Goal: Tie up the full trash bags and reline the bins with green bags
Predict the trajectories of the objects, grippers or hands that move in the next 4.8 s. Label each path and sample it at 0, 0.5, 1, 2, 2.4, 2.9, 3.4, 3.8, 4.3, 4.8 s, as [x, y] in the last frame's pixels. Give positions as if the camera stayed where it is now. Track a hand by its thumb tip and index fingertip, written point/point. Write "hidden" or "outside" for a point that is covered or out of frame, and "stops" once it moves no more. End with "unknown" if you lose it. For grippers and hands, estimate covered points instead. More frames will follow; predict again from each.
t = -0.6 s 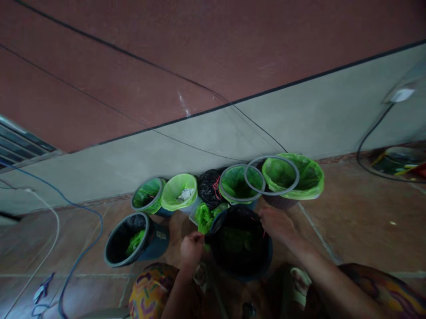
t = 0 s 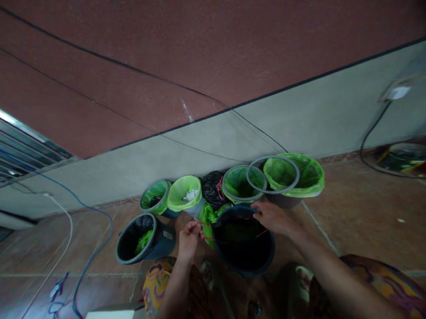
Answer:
black trash bag with red drawstring: [242, 240] [241, 240] [243, 245] [243, 241] [245, 245] [244, 245] [247, 244] [246, 250] stops
left hand: [202, 222]/[201, 226] [198, 245]/[196, 244] [222, 235]/[218, 245] [215, 217]/[214, 229] [229, 207]/[231, 220] [225, 208]/[228, 206] [242, 225]/[243, 232] [236, 222]/[237, 224] [243, 232]/[244, 238] [238, 229]/[239, 231]
right hand: [255, 216]/[250, 211] [271, 242]/[269, 244] [246, 229]/[236, 220] [264, 243]/[265, 241] [237, 218]/[234, 220] [228, 217]/[234, 228] [234, 202]/[236, 214] [235, 237]/[229, 238] [232, 213]/[231, 216] [234, 225]/[237, 227]

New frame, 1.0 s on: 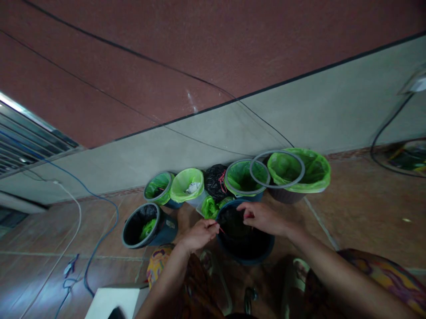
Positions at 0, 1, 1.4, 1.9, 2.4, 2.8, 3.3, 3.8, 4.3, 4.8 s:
left hand: [223, 225]/[219, 235] [217, 208]/[215, 219] [231, 200]/[232, 212] [227, 200]/[230, 198] [243, 217]/[244, 224] [238, 215]/[238, 216] [244, 223]/[244, 230] [239, 221]/[239, 223] [235, 225]/[241, 222] [233, 221]/[237, 224]
right hand: [247, 222]/[238, 213] [264, 236]/[265, 234] [238, 210]/[235, 212] [229, 209]/[235, 219] [237, 195]/[238, 206] [236, 228]/[230, 228] [233, 205]/[233, 209] [235, 217]/[238, 220] [239, 219]/[235, 221] unknown

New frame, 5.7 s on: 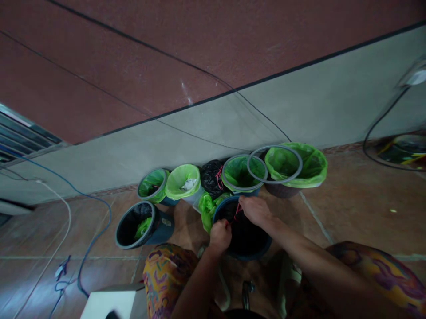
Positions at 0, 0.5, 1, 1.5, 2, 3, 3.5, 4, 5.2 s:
left hand: [228, 226]/[232, 232] [225, 210]/[225, 217] [240, 217]/[239, 217] [235, 216]/[238, 217] unknown
right hand: [243, 202]/[241, 205] [234, 202]/[231, 205] [231, 208]/[224, 212] [236, 217]/[226, 209] [236, 218]/[231, 217] [237, 215]/[233, 217] [235, 215]/[230, 217] [235, 216]/[234, 222] [232, 222]/[230, 227]

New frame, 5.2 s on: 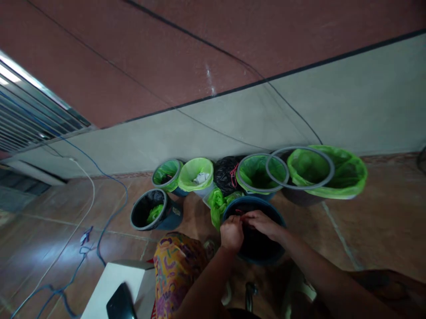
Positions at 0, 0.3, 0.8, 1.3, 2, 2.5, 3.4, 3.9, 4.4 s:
black trash bag with red drawstring: [254, 239] [256, 239] [256, 238] [255, 228] [251, 225] [249, 227] [243, 212] [235, 199] [215, 180]
left hand: [241, 223]/[245, 221] [239, 222]/[242, 225] [238, 231]/[238, 232] [247, 235]/[236, 212] [248, 225]/[253, 227] [246, 235]/[237, 212] [231, 199]/[231, 199] [220, 186]/[221, 184] [206, 165]/[205, 167]
right hand: [245, 221]/[242, 227] [247, 224]/[240, 226] [252, 217]/[245, 218] [263, 212]/[259, 203] [251, 226]/[247, 220] [253, 224]/[248, 218] [256, 200]/[257, 190] [242, 209]/[255, 184] [226, 180]/[228, 166]

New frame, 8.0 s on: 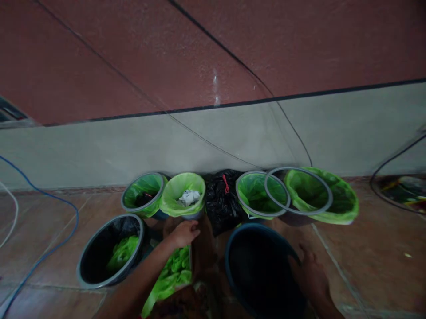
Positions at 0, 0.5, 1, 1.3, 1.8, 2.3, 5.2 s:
blue plastic bin: [265, 270] [261, 271] [259, 271] [261, 271] [266, 272] [275, 284] [275, 284]
left hand: [198, 231]/[199, 224] [225, 218]/[225, 202] [215, 214]/[216, 203] [218, 223]/[217, 212] unknown
right hand: [292, 252]/[301, 244] [290, 259]/[296, 252] [293, 260]/[291, 256] [291, 256]/[292, 251] [291, 260]/[292, 248] [202, 274]/[202, 273] outside/[301, 309]

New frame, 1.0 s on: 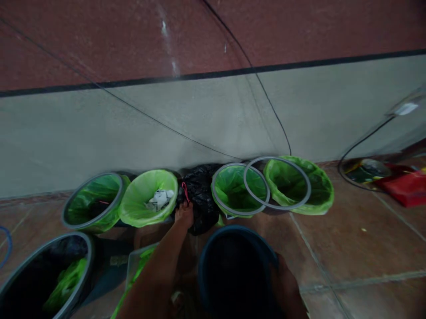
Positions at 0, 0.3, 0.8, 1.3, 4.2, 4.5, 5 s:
black trash bag with red drawstring: [198, 197] [199, 201] [194, 205] stops
blue plastic bin: [238, 273] [240, 275] [244, 284] [253, 300] stops
crumpled green trash bag: [126, 300] [126, 300] [126, 300] [126, 300] hidden outside outside
left hand: [190, 216]/[192, 203] [191, 231]/[191, 216] unknown
right hand: [272, 260]/[270, 253] [270, 258]/[271, 249] [271, 272]/[271, 253] [168, 303]/[171, 298] outside outside outside

